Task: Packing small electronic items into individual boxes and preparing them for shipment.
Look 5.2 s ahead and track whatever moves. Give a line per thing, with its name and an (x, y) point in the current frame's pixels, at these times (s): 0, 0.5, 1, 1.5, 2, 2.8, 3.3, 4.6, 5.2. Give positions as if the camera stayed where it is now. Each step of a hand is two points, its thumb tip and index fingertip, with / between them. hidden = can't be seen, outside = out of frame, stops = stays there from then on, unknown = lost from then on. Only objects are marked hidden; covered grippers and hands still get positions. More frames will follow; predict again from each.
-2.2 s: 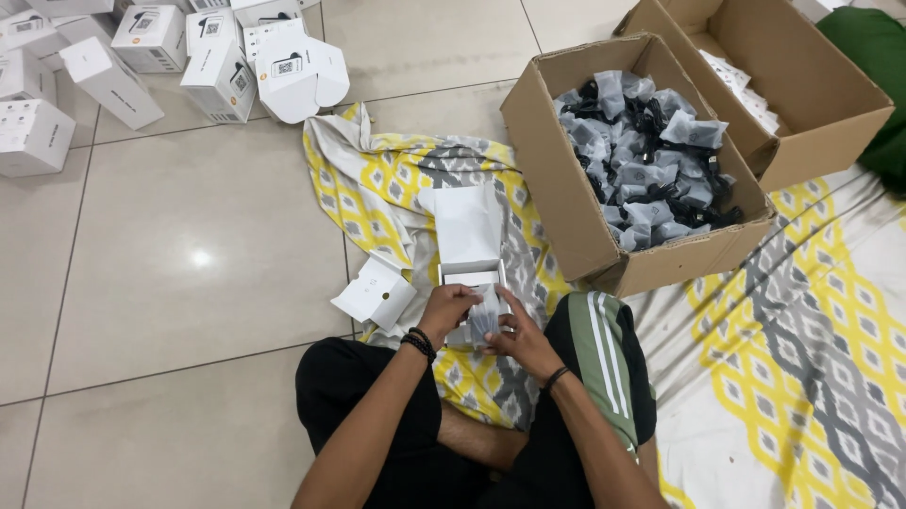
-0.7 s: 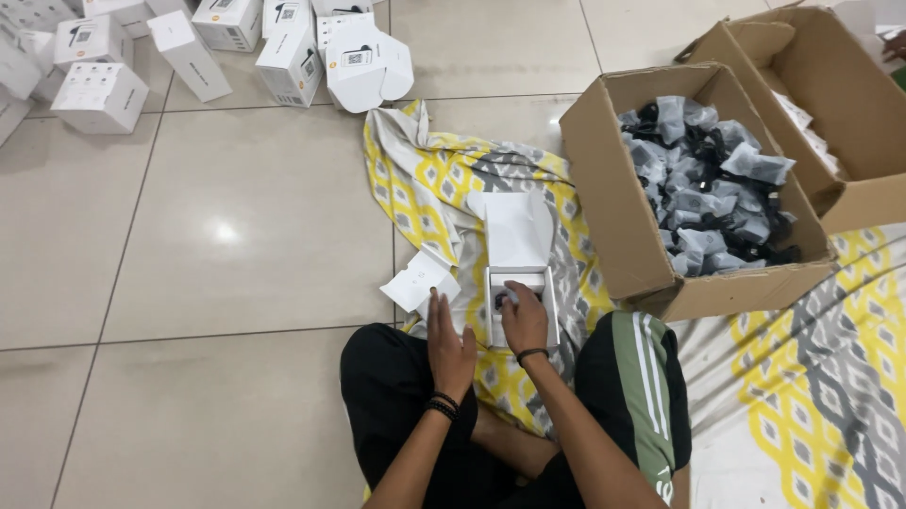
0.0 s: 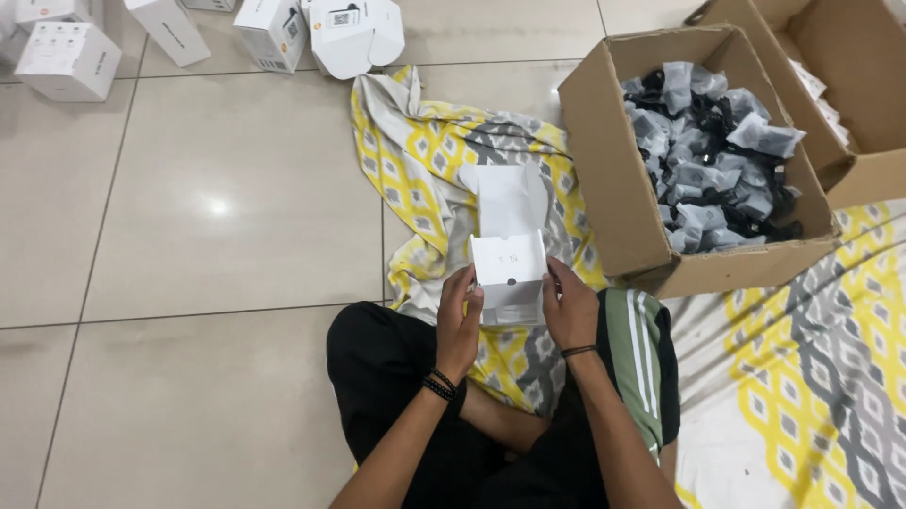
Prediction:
white cardboard insert: (508, 269) (524, 276) (520, 281) (527, 279) (520, 267) (526, 268) (522, 277) (511, 273) hidden
left hand: (479, 287)/(471, 263) (487, 287)/(488, 273) (492, 293)/(485, 283) (518, 299)/(511, 265) (518, 294)/(525, 283) (525, 296)/(530, 262) (529, 307)/(537, 263) (460, 195)/(475, 199) (472, 239)/(486, 239)
right hand: (544, 276)/(550, 257) (559, 287)/(562, 271) (552, 292)/(556, 278) (546, 301)/(553, 286) (546, 311)/(555, 277) (544, 313)/(553, 283) (540, 315)/(548, 288) (577, 190)/(547, 198) (576, 242)/(551, 240)

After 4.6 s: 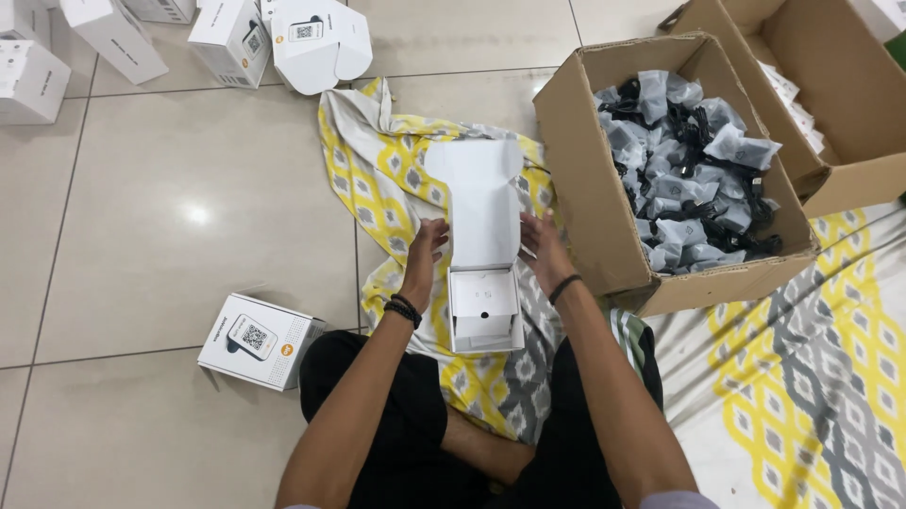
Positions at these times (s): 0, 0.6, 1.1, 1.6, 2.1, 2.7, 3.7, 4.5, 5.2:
white product box: (484, 300) (489, 313) (483, 329) (493, 325) (581, 306) (833, 271) hidden outside outside
white product box: (260, 342) (260, 342) (260, 342) (260, 342) (260, 342) (260, 342) (224, 319) (508, 303) (476, 274)
left hand: (425, 222)/(444, 222) (437, 271)/(454, 268) (467, 333)/(443, 310) (441, 310)/(450, 292) (570, 336)/(552, 282) (798, 315)/(819, 272) (207, 354)/(209, 348) (503, 262)/(485, 225) (482, 330)/(493, 306)
right hand: (548, 212)/(519, 218) (546, 270)/(522, 265) (506, 333)/(520, 302) (548, 310)/(534, 295) (603, 337)/(625, 296) (837, 298)/(884, 294) (267, 342)/(272, 303) (553, 291)/(531, 277) (487, 335)/(491, 312)

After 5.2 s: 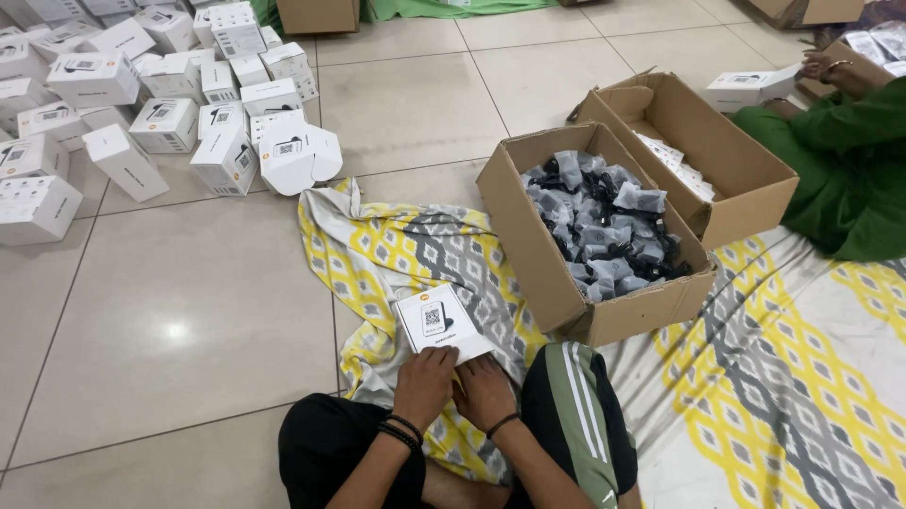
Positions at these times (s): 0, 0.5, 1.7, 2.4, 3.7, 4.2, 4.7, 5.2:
white product box: (439, 328) (443, 343) (455, 338) (447, 339) (447, 331) stops
white cardboard insert: hidden (442, 341) (460, 335) (349, 315) (355, 323) stops
adapter in frosted pouch: hidden hidden hidden hidden (666, 307) (583, 308) (499, 334) (471, 350)
left hand: (447, 376)/(454, 352) (415, 278)/(425, 259) (453, 355)/(452, 319) (359, 316)/(327, 309) (565, 256)/(563, 256) (492, 284)/(492, 278) (472, 330)/(474, 321) (464, 332)/(464, 331)
right hand: (454, 385)/(456, 362) (459, 378)/(448, 358) (331, 305)/(267, 344) (471, 352)/(470, 354) (674, 318)/(674, 305) (592, 321)/(593, 292) (507, 341)/(508, 323) (470, 371)/(466, 353)

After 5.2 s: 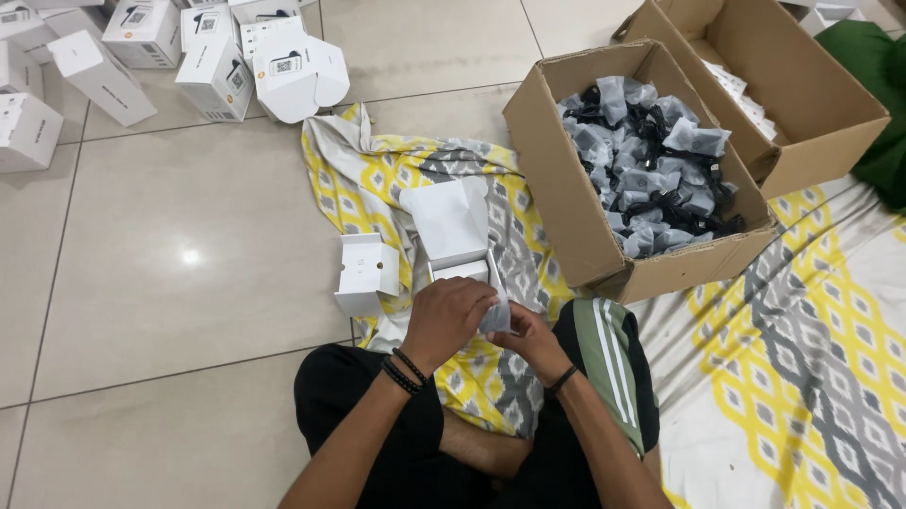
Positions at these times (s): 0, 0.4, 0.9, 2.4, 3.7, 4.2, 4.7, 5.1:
white cardboard insert: (367, 273) (367, 273) (367, 273) (420, 288) (471, 293) (470, 296) (475, 284) (475, 284)
adapter in frosted pouch: (494, 314) (488, 313) (474, 302) (464, 289) hidden hidden hidden hidden
left hand: (490, 300)/(489, 297) (489, 291)/(488, 291) (453, 300)/(453, 293) (400, 279)/(401, 268) (449, 291)/(439, 278) (445, 288)/(434, 294) (461, 262)/(436, 238) (412, 209)/(430, 210)
right hand: (491, 334)/(487, 314) (490, 341)/(485, 317) (479, 309)/(482, 303) (480, 263)/(482, 248) (502, 299)/(507, 274) (499, 307)/(503, 273) (498, 289)/(509, 264) (541, 203)/(506, 213)

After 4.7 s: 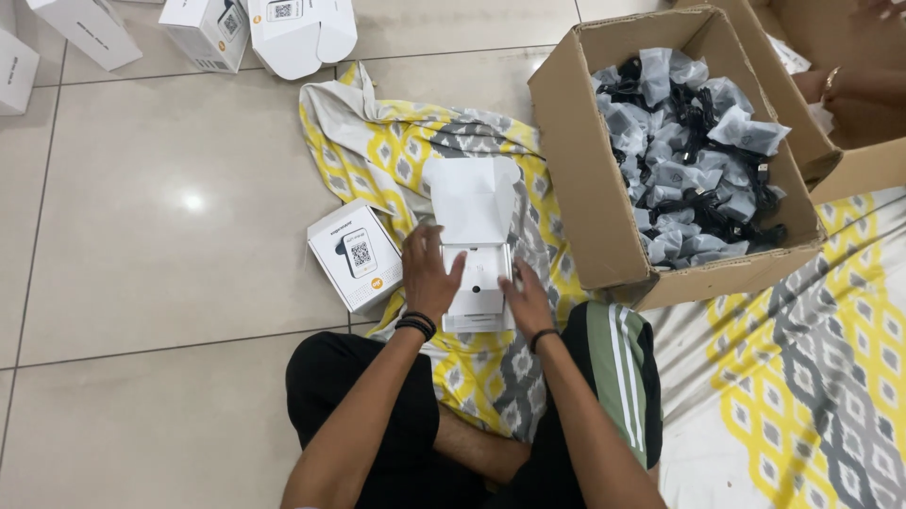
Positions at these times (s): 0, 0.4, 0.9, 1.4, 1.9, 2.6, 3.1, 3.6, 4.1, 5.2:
white product box: (476, 280) (478, 279) (483, 294) (487, 307) (501, 324) (795, 317) outside outside outside outside
white product box: (357, 256) (357, 256) (357, 256) (357, 256) (357, 256) (357, 256) (357, 256) (364, 259) (436, 266) (456, 278)
left hand: (463, 254)/(439, 226) (414, 194)/(434, 193) (449, 281)/(432, 254) (427, 287)/(443, 264) (451, 279)/(469, 262) (714, 350)/(735, 283) (676, 291)/(690, 264) (366, 286)/(354, 278) (381, 253)/(381, 229) (452, 304)/(458, 291)
right hand: (502, 283)/(516, 256) (558, 196)/(518, 201) (520, 278)/(513, 263) (550, 284)/(528, 264) (550, 286)/(527, 273) (797, 327)/(786, 305) (904, 245)/outside (401, 277)/(408, 252) (522, 251)/(514, 246) (479, 330)/(469, 300)

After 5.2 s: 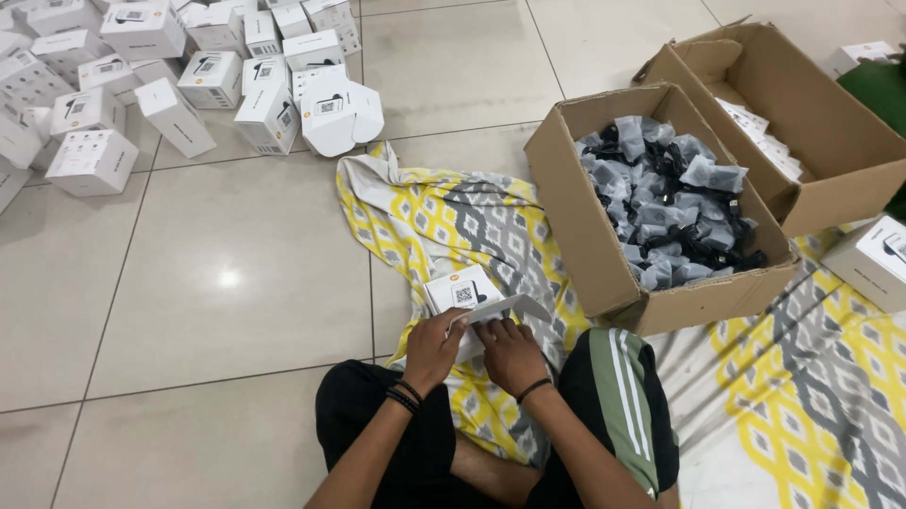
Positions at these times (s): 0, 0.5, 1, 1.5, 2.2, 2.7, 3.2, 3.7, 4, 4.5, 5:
white product box: (467, 304) (481, 324) (486, 329) (484, 334) (485, 330) (492, 326) stops
white cardboard insert: hidden (478, 319) (490, 325) (487, 331) (384, 282) (382, 308) stops
adapter in frosted pouch: hidden hidden hidden hidden hidden hidden (845, 305) (651, 311) (555, 326) (499, 325) (494, 337)
coiled black cable: hidden hidden hidden hidden hidden hidden hidden (551, 278) (503, 321) (488, 326) (472, 331)
left hand: (463, 323)/(469, 313) (472, 271)/(477, 258) (479, 335)/(485, 310) (484, 336)/(485, 309) (387, 290)/(361, 265) (519, 270)/(518, 248) (664, 264)/(672, 250) (545, 296)/(541, 292) (509, 320)/(503, 317) (486, 305)/(485, 306) (487, 365)/(488, 362)
right hand: (491, 354)/(480, 326) (498, 369)/(482, 343) (501, 385)/(494, 367) (501, 384)/(496, 370) (500, 375)/(501, 351) (653, 271)/(652, 271) (849, 333)/(846, 317) (657, 341)/(653, 347) (570, 357)/(575, 361) (541, 334)/(531, 324) (500, 365)/(510, 370)

